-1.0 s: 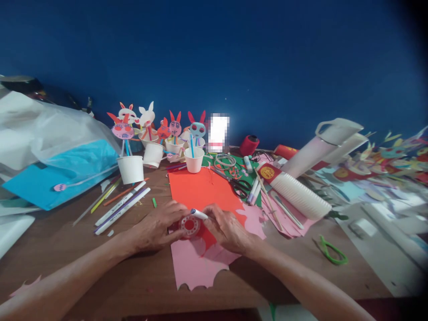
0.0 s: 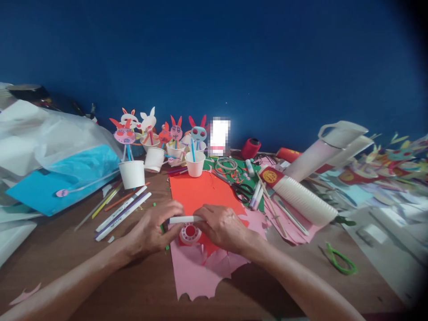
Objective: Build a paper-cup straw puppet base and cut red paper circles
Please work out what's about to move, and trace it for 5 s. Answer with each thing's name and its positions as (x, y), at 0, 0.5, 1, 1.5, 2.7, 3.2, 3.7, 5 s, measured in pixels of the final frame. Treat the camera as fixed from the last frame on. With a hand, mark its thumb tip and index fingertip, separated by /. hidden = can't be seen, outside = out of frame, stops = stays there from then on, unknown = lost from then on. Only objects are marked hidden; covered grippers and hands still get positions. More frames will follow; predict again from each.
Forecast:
white marker with blue end: (184, 219) (183, 218) (174, 198) hidden (199, 204) (217, 187) (224, 175) (223, 217)
left hand: (183, 224)/(186, 220) (181, 223)/(187, 213) (184, 225)/(190, 222) (182, 224)/(180, 233) (190, 208)/(182, 213) (182, 196)/(182, 189) (192, 244)/(198, 226) (193, 242)/(200, 229)
right hand: (196, 222)/(197, 220) (200, 220)/(198, 219) (182, 211)/(170, 203) (185, 227)/(193, 218) (207, 208)/(210, 205) (219, 192)/(213, 186) (229, 181)/(221, 179) (216, 221)/(215, 221)

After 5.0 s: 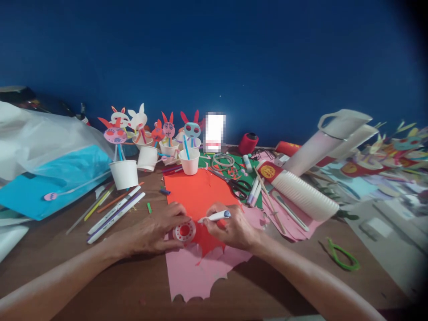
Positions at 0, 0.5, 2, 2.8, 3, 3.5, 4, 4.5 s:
white marker with blue end: (217, 216) (212, 219) (219, 207) (210, 213) (210, 211) (203, 203) (198, 201) (194, 199)
left hand: (185, 243)/(193, 229) (185, 244)/(194, 228) (184, 245)/(193, 229) (184, 244)/(195, 225) (184, 244)/(193, 225) (185, 248)/(191, 219) (179, 237)/(192, 232) (180, 243)/(194, 228)
right hand: (209, 221)/(209, 220) (205, 224)/(205, 222) (214, 209)/(214, 212) (206, 215)/(206, 219) (204, 214)/(205, 219) (198, 206)/(199, 212) (194, 202)/(196, 207) (191, 202)/(194, 207)

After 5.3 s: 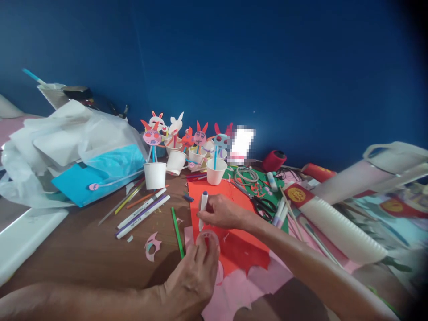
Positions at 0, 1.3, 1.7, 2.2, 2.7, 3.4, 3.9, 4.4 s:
white marker with blue end: (203, 208) (256, 206) (245, 305) (203, 298) (198, 286) (211, 297) (227, 300) (249, 295)
left hand: (209, 264)/(218, 246) (204, 251)/(213, 253) (205, 247)/(206, 257) (203, 241)/(214, 253) (201, 243)/(213, 257) (204, 244)/(211, 256) unknown
right hand: (203, 213)/(206, 219) (261, 203)/(252, 206) (244, 309)/(236, 303) (206, 299)/(203, 300) (204, 284)/(200, 287) (214, 302)/(212, 303) (230, 305)/(224, 303) (251, 300)/(240, 298)

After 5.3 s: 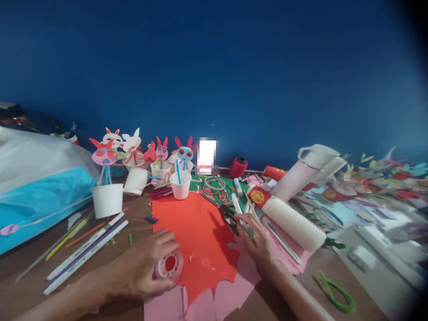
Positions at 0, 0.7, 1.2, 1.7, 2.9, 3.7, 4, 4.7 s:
white marker with blue end: (241, 216) (220, 210) (214, 217) (215, 218) (212, 217) (205, 221) (201, 226) (197, 234)
dark blue marker cap: (151, 219) hidden hidden hidden (150, 220) (172, 221) (173, 226) (175, 234)
small tape roll with white core: (169, 265) (174, 226) (174, 219) stops
left hand: (174, 277)/(183, 254) (166, 234)/(179, 211) (175, 227)/(181, 204) (157, 211)/(166, 210) (150, 222)/(158, 218) (175, 220)/(181, 222) (178, 227)/(184, 226) (181, 236)/(181, 240)
right hand: (241, 226)/(235, 219) (222, 217)/(217, 211) (220, 221)/(212, 214) (220, 221)/(212, 215) (217, 223)/(213, 221) (212, 225)/(208, 222) (209, 229)/(206, 227) (205, 236)/(201, 234)

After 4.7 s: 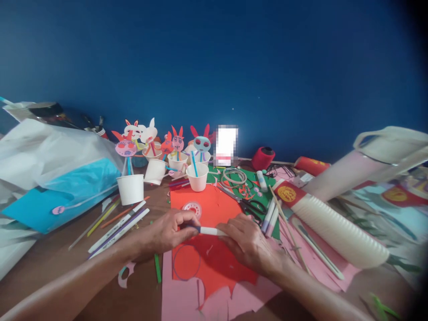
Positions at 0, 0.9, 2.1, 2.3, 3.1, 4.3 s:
white marker with blue end: (213, 232) (269, 195) hidden hidden hidden hidden
small tape roll with white core: (192, 210) (192, 210) (156, 204) (157, 204) hidden (156, 204)
black-handled scissors: (245, 204) (245, 204) (244, 205) (244, 206) (244, 205) (321, 162)
white paper cup with blue straws: (197, 177) (197, 177) (197, 177) (197, 177) (199, 179) (275, 207)
left hand: (196, 232)/(196, 236) (183, 207)/(178, 217) (155, 208)/(160, 196) (155, 210)/(162, 197) (193, 180)/(197, 181) (273, 200)/(270, 202)
right hand: (222, 235)/(217, 232) (270, 195)/(268, 192) (253, 212)/(253, 206) (253, 212)/(253, 206) (253, 212)/(254, 208) (319, 170)/(318, 156)

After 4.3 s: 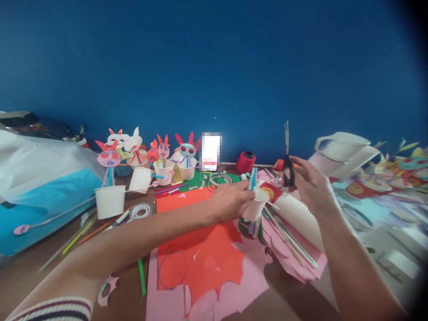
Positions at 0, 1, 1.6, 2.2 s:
black-handled scissors: (288, 163) (284, 167) (202, 230) (204, 226)
white paper cup with blue straws: (254, 206) (269, 220) stops
left hand: (251, 199)/(250, 202) (211, 198)/(213, 206) (145, 237)/(149, 227) (154, 241)/(158, 232)
right hand: (287, 170)/(286, 158) (272, 189)/(266, 165) (196, 248)/(193, 226) (198, 241)/(195, 224)

